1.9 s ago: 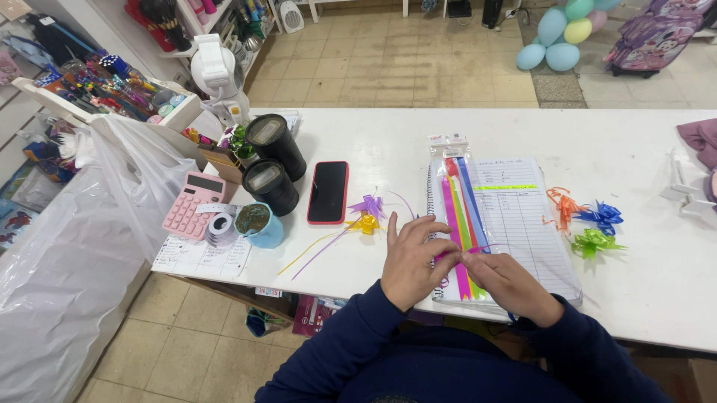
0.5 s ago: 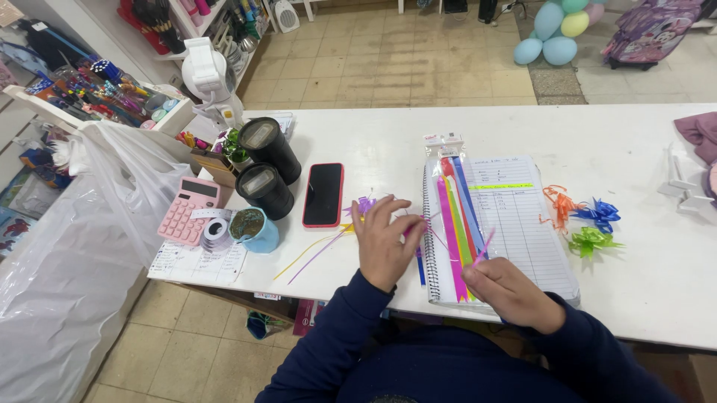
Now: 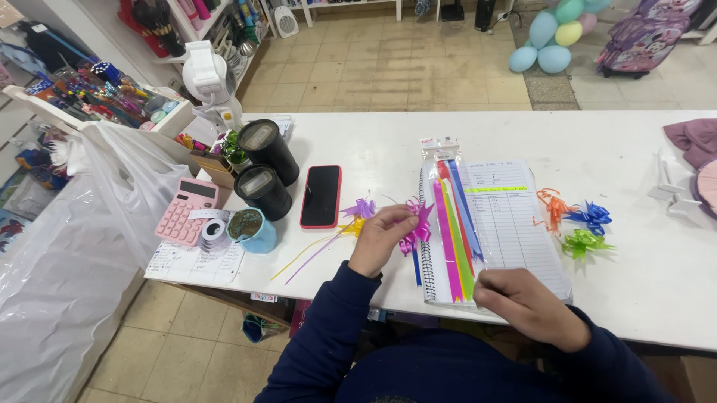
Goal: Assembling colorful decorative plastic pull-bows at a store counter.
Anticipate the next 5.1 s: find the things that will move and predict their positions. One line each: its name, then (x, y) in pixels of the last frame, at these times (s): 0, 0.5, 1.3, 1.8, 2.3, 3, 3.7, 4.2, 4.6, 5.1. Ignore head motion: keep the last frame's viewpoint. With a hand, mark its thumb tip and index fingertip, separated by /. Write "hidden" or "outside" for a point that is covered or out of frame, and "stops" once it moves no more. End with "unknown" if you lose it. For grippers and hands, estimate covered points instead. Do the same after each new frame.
magenta pull-bow: (416, 226) (484, 258) (578, 271) stops
purple pull-bow: (361, 209) (361, 209) (361, 209) (361, 209) (365, 213) (361, 178) (427, 282) (427, 263) (431, 264) (372, 220)
blue-handled scissors: hidden hidden (615, 250) (494, 267) (445, 272) (452, 271) (491, 269) (472, 263) (497, 285) (541, 323)
left hand: (414, 218)/(417, 219) (480, 243)/(495, 250) (554, 274)/(550, 249) (476, 282)/(474, 272) (368, 219)/(365, 217) (358, 168)/(364, 163) (436, 270)/(439, 268) (446, 266)/(447, 263) (445, 269)/(446, 266) (374, 216)/(375, 212)
right hand: (478, 292)/(489, 303) (502, 271)/(503, 255) (593, 255)/(603, 251) (488, 271)/(482, 262) (429, 277)/(433, 271) (435, 271)/(441, 267) (440, 266)/(451, 273) (449, 264)/(460, 268) (455, 271)/(468, 292) (571, 298)/(569, 325)

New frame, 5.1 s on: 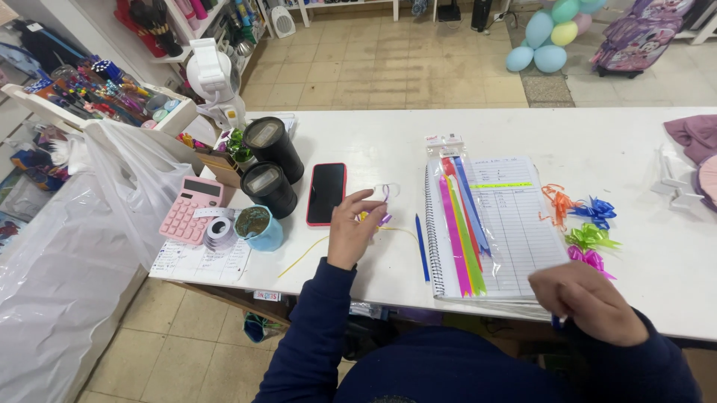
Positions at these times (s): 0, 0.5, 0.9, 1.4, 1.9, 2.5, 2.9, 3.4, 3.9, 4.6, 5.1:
purple pull-bow: (383, 214) (430, 251) (390, 216) (408, 217) (426, 230) (440, 245) (446, 244) (450, 229) (474, 208) (602, 230) (594, 238)
blue-handled scissors: (557, 316) (474, 253) (467, 267) (458, 287) (468, 283) (471, 263) (474, 249) (520, 315) (617, 324) (612, 312) (689, 315)
left hand: (383, 211)/(384, 207) (447, 254)/(449, 250) (400, 216)/(400, 212) (396, 213)/(405, 205) (412, 233)/(417, 222) (449, 254)/(451, 245) (453, 256)/(457, 249) (456, 244)/(457, 237) (465, 214)/(462, 211) (580, 246)/(577, 239) (586, 234)/(574, 231)
right hand: (588, 290)/(584, 317) (448, 251)/(453, 258) (475, 310)/(494, 317) (439, 291)/(446, 303) (465, 223)/(452, 252) (467, 242)/(465, 264) (465, 245)/(455, 252) (513, 265)/(520, 300) (664, 270)/(645, 312) (594, 253)/(593, 285) outside/(699, 304)

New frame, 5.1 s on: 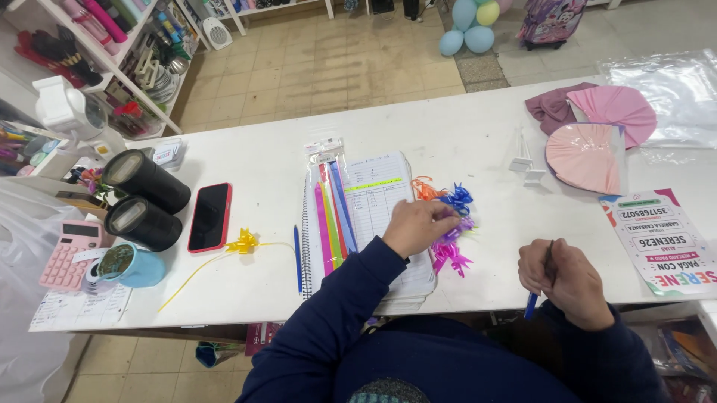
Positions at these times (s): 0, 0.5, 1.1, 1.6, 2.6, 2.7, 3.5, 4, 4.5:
purple pull-bow: (455, 227) (487, 242) stops
yellow pull-bow: (244, 243) (244, 243) (256, 243) (259, 254) (278, 290) (282, 289) (318, 266) (312, 253) (327, 252)
blue-handled scissors: (537, 291) (509, 288) (387, 306) (333, 319) hidden hidden hidden (388, 298) (391, 317)
left hand: (458, 222)/(452, 220) (405, 211)/(404, 195) (259, 252)/(254, 233) (271, 262)/(268, 240) (293, 292)/(288, 278) (297, 292)/(292, 281) (323, 282)/(321, 276) (320, 266)/(318, 261) (330, 269)/(328, 263)
right hand: (564, 237)/(547, 279) (522, 229)/(500, 261) (360, 268)/(357, 291) (312, 270)/(306, 298) (317, 272)/(331, 285) (320, 271)/(334, 282) (344, 273)/(358, 289) (366, 265)/(372, 275) (364, 265)/(383, 295)

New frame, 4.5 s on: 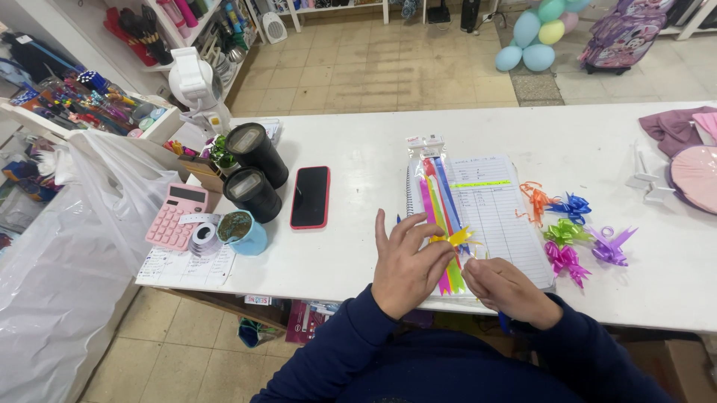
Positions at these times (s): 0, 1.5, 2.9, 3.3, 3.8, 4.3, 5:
yellow pull-bow: (453, 238) (372, 196) (439, 249) (434, 234) (437, 243) (439, 246) (451, 238)
blue-handled scissors: (501, 313) (532, 329) hidden hidden hidden hidden hidden
left hand: (449, 257)/(448, 250) (373, 201)/(370, 199) (434, 243)/(434, 244) (447, 249)/(421, 204) (451, 257)/(449, 251) (450, 260)/(444, 256) (462, 263)/(461, 256)
right hand: (474, 258)/(490, 291) (564, 309)/(563, 330) (473, 238)/(481, 256) (476, 241)/(482, 270) (475, 247)/(483, 274) (473, 250)/(476, 269) (468, 259)/(467, 260)

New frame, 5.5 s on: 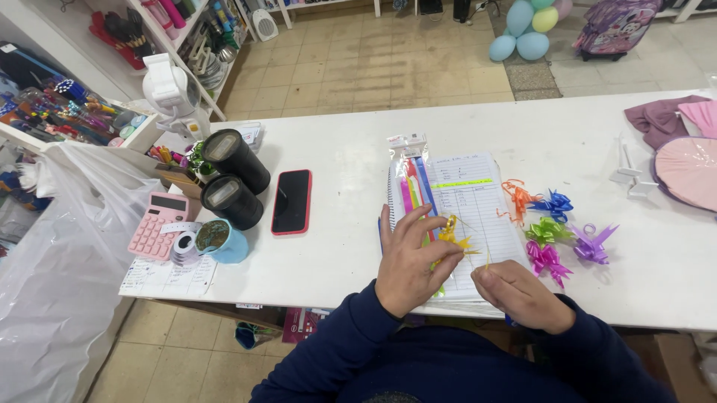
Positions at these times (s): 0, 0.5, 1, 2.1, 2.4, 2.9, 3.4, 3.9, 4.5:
yellow pull-bow: (450, 234) (399, 199) (518, 229) (531, 219) stops
blue-handled scissors: (507, 313) (579, 316) (552, 260) (629, 302) (588, 289) (442, 254) (349, 246) stops
left hand: (458, 260)/(456, 257) (417, 208)/(414, 206) (528, 256)/(527, 247) (536, 196)/(524, 189) (535, 257)/(538, 242) (433, 272)/(433, 266) (345, 251)/(341, 250) (439, 302)/(432, 254) (438, 292)/(435, 256)
right hand: (482, 269)/(499, 298) (596, 270)/(593, 306) (531, 258)/(527, 259) (635, 249)/(605, 284) (578, 250)/(559, 263) (476, 254)/(464, 230) (452, 284)/(454, 264) (446, 276)/(447, 262) (444, 270)/(451, 269)

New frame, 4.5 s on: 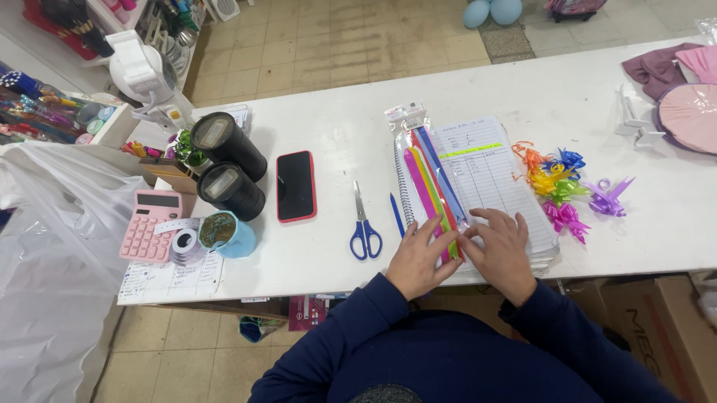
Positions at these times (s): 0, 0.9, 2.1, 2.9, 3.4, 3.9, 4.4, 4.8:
red pull-bow ribbon: (436, 186) (466, 237) (496, 288) (471, 256) (468, 254) (458, 247) stops
left hand: (460, 264)/(454, 228) (458, 261)/(452, 236) (490, 297)/(494, 282) (460, 248)/(455, 234) (459, 255)/(454, 244) (463, 261)/(446, 254) (464, 263)/(455, 253) (463, 271)/(461, 264)
right hand: (462, 241)/(468, 240) (510, 278)/(501, 271) (501, 290)/(506, 270) (488, 289)/(486, 277) (476, 283)/(475, 271) (483, 267)/(483, 255) (480, 263)/(480, 246) (478, 263)/(476, 251)

